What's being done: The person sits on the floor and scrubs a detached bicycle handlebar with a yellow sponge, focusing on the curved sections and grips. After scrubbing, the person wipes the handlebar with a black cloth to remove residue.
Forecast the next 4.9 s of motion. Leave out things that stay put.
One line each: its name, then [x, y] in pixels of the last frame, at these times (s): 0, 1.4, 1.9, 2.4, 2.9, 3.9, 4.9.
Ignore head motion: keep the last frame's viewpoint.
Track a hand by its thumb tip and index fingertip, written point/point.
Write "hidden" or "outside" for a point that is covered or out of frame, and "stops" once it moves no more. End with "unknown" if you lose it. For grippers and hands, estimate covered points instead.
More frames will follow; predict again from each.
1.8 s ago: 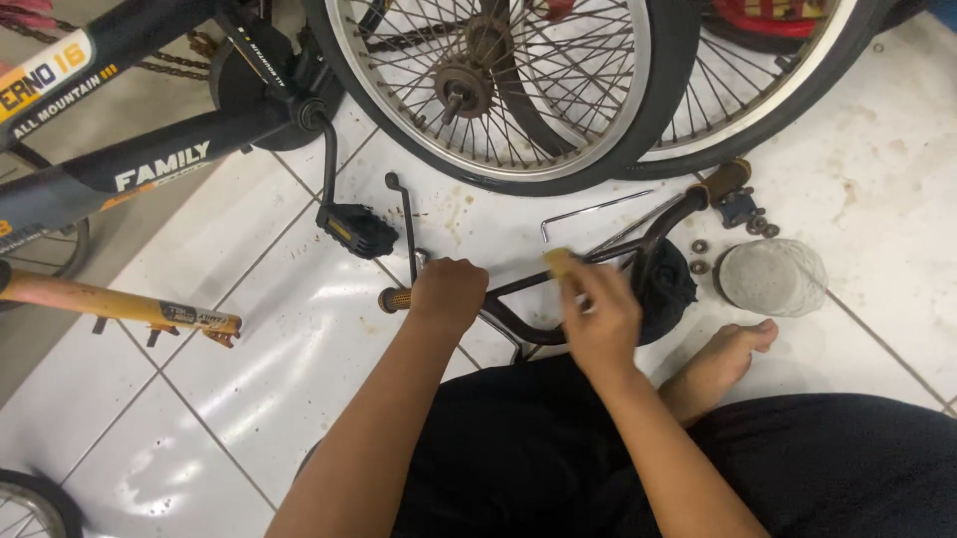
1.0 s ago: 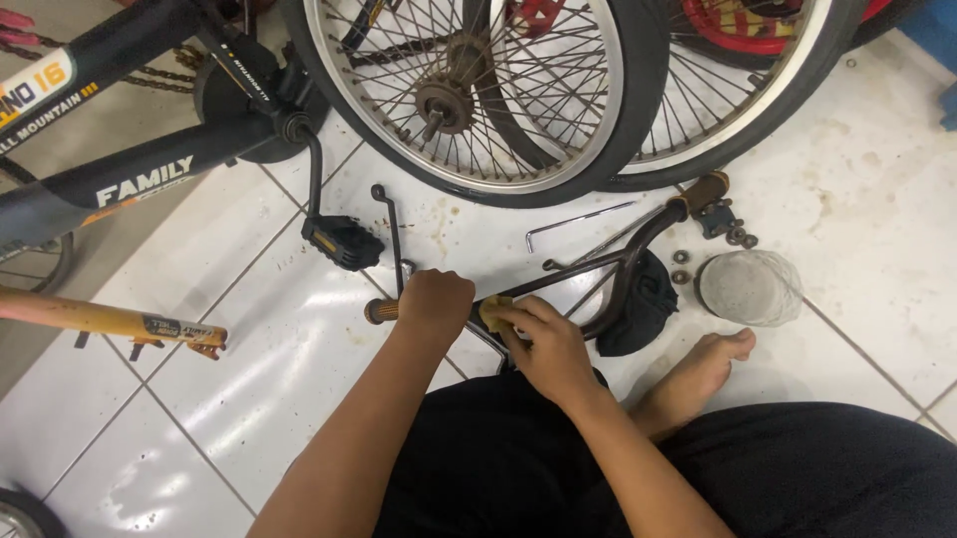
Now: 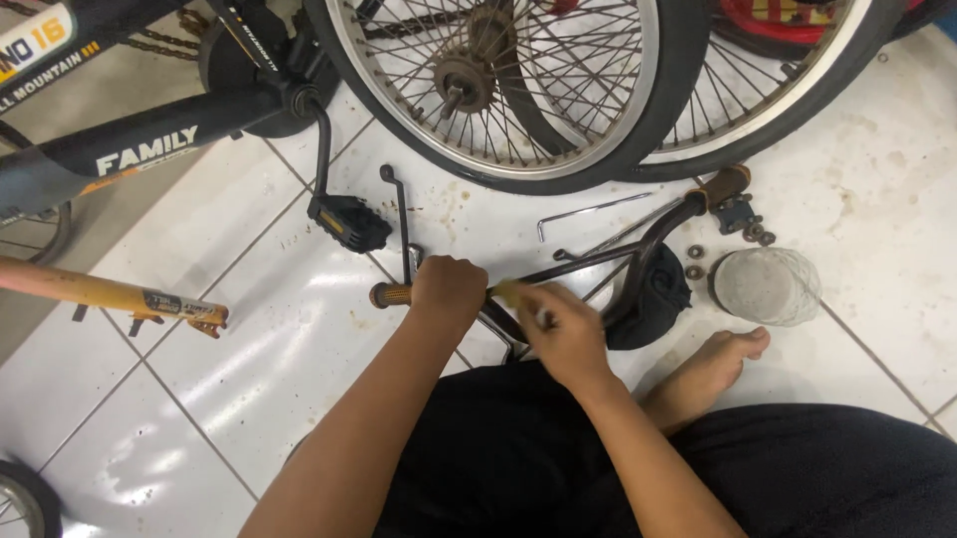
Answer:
yellow sponge: [511, 294] [587, 338] [624, 309] [572, 332] [553, 337] [526, 340] [507, 329]
left hand: [454, 295]/[456, 302] [449, 291]/[452, 299] [451, 302]/[461, 285] [453, 308]/[460, 286] [448, 303]/[454, 299] [456, 309]/[454, 297] [390, 310]/[384, 306]
right hand: [518, 305]/[513, 285] [599, 346]/[580, 342] [635, 334]/[624, 326] [570, 343]/[564, 337] [554, 348]/[549, 341] [534, 349]/[531, 335] [513, 340]/[504, 317]

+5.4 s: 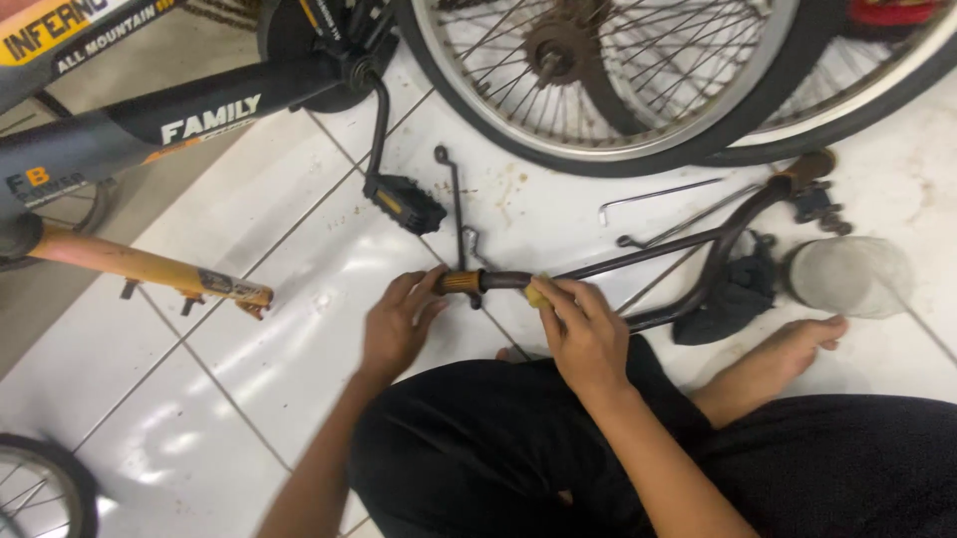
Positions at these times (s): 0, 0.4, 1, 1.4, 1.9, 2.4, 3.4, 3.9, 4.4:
black bicycle handlebar with brown grips: [639, 257] [639, 255] [635, 257] [637, 255] [638, 252] [636, 258] [634, 258] [592, 267] [572, 280]
yellow sponge: [537, 293] [490, 280] [442, 283] [455, 278] [450, 277] [558, 303] [677, 318] [699, 298] [675, 320]
left hand: [442, 301]/[440, 266] [445, 291]/[441, 259] [443, 292]/[432, 260] [445, 293]/[435, 262] [443, 292]/[434, 261] [448, 294]/[435, 262] [637, 344]/[656, 306] [601, 334]/[601, 331] [570, 352]/[579, 357]
right hand: [544, 297]/[533, 280] [501, 284]/[482, 279] [450, 275]/[437, 273] [459, 280]/[444, 281] [455, 281]/[436, 280] [569, 312]/[548, 303] [697, 332]/[690, 338] [726, 316]/[709, 295] [703, 332]/[680, 298]

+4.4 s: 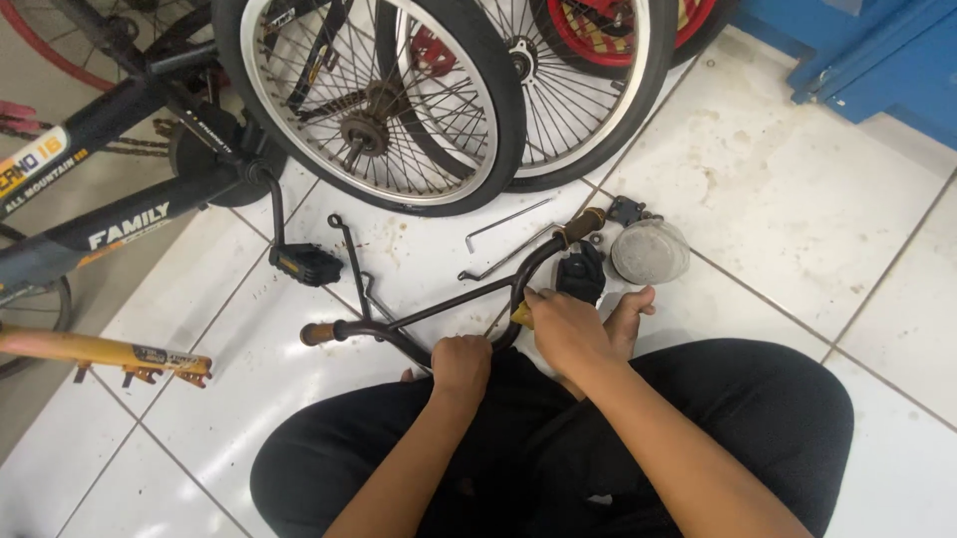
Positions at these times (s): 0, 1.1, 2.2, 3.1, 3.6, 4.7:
black bicycle handlebar with brown grips: [455, 302] [449, 303] [451, 307] [435, 304] [419, 310] [427, 306]
yellow sponge: [522, 314] [493, 392] [474, 342] [499, 323] [516, 261] [559, 224]
left hand: [466, 363]/[471, 365] [472, 369]/[471, 342] [424, 312]/[437, 276] [409, 321]/[414, 319] [473, 322]/[476, 280] [496, 334]/[474, 285]
right hand: [542, 319]/[525, 296] [490, 404]/[496, 368] [483, 352]/[476, 325] [496, 331]/[498, 309] [520, 273]/[518, 253] [560, 219]/[562, 219]

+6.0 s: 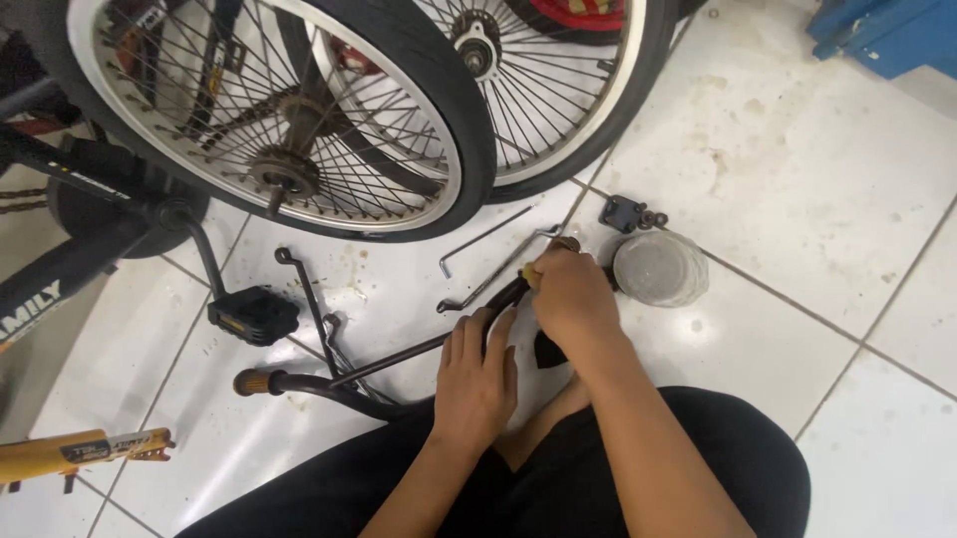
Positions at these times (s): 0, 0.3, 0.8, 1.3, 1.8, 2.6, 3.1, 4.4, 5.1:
black bicycle handlebar with brown grips: [407, 354] [404, 355] [394, 357] [397, 376] [390, 393] [394, 379] [397, 366] [404, 365] [410, 356]
yellow sponge: [531, 275] [534, 270] [491, 296] [450, 386] [440, 385] hidden hidden hidden hidden
black cloth: [549, 350] [549, 350] [549, 350] [549, 350] [549, 350] [497, 356] [464, 345] [466, 340] [515, 294]
left hand: [506, 347]/[512, 309] [482, 343]/[496, 308] [476, 340]/[468, 291] [419, 391]/[423, 353] [460, 378]/[461, 358] [442, 434]/[426, 436] [401, 379]/[390, 342] [402, 366]/[387, 366] [402, 363]/[386, 351]
right hand: [549, 293]/[538, 279] [555, 283]/[543, 267] [502, 321]/[492, 302] [467, 400]/[460, 382] [461, 428]/[446, 377] [489, 384]/[508, 334] [463, 361]/[470, 312] [468, 368]/[463, 334] [514, 316]/[516, 281]

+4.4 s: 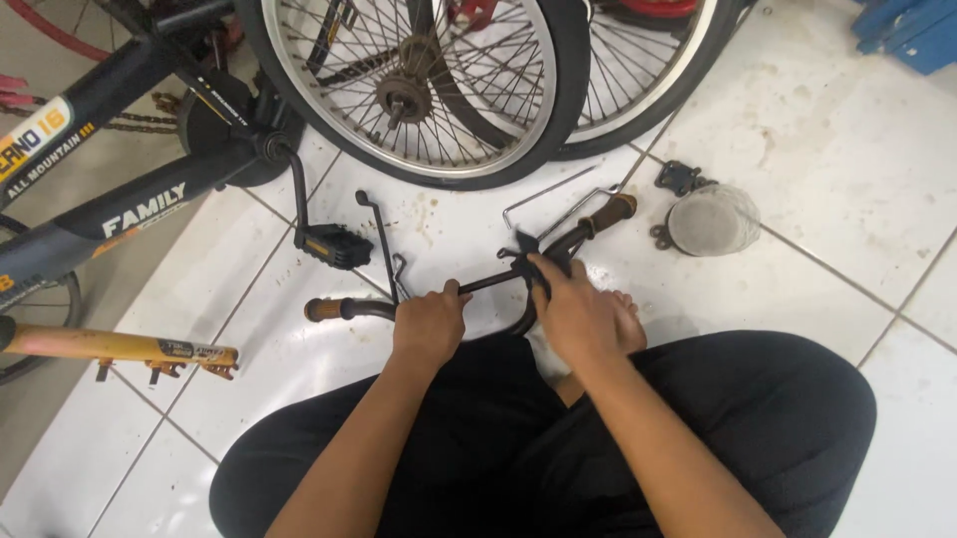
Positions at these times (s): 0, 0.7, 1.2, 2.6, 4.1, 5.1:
black bicycle handlebar with brown grips: [473, 287] [478, 281] [471, 281] [469, 281] [447, 286] [452, 284]
black cloth: [535, 262] [577, 228] [542, 251] [451, 295] [378, 308] [372, 303]
left hand: [465, 296]/[448, 300] [466, 293]/[448, 286] [452, 298]/[433, 266] [330, 320]/[327, 297] stops
right hand: [534, 290]/[529, 261] [578, 246]/[580, 218] [535, 275]/[536, 240] [449, 319]/[424, 285] [371, 323]/[344, 311] [365, 319]/[346, 303]

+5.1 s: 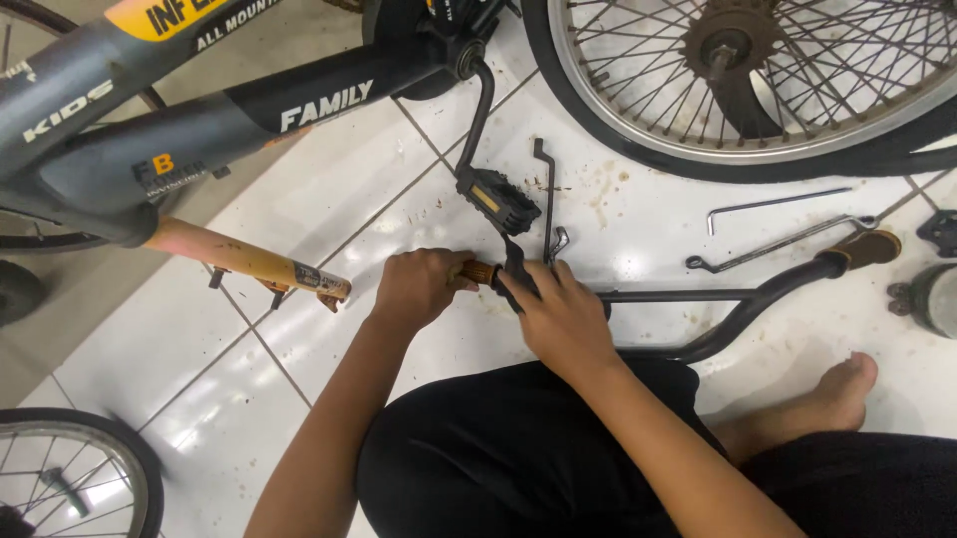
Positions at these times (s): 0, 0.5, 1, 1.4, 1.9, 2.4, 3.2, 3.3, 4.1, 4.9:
black bicycle handlebar with brown grips: [652, 296] [654, 296] [660, 296] [658, 296] [656, 297] [661, 295] [637, 293] [639, 291] [685, 319] [707, 330]
black cloth: [519, 279] [564, 283] [575, 296] [534, 289] [520, 285] [594, 295] [678, 307] [637, 307] [543, 295] [599, 332]
left hand: [466, 283]/[468, 258] [465, 283]/[469, 255] [466, 283]/[470, 256] [470, 283]/[472, 256] [466, 283]/[470, 256] [464, 282]/[471, 253] [456, 279]/[459, 263] [455, 280]/[459, 263] [458, 281]/[450, 273] [472, 288]/[464, 270]
right hand: [522, 302]/[506, 279] [541, 294]/[550, 282] [570, 323]/[563, 291] [538, 314]/[524, 286] [524, 302]/[506, 284] [602, 322]/[580, 297] [653, 320]/[659, 284] [615, 325]/[616, 294] [530, 271]/[540, 276] [530, 286]/[575, 329]

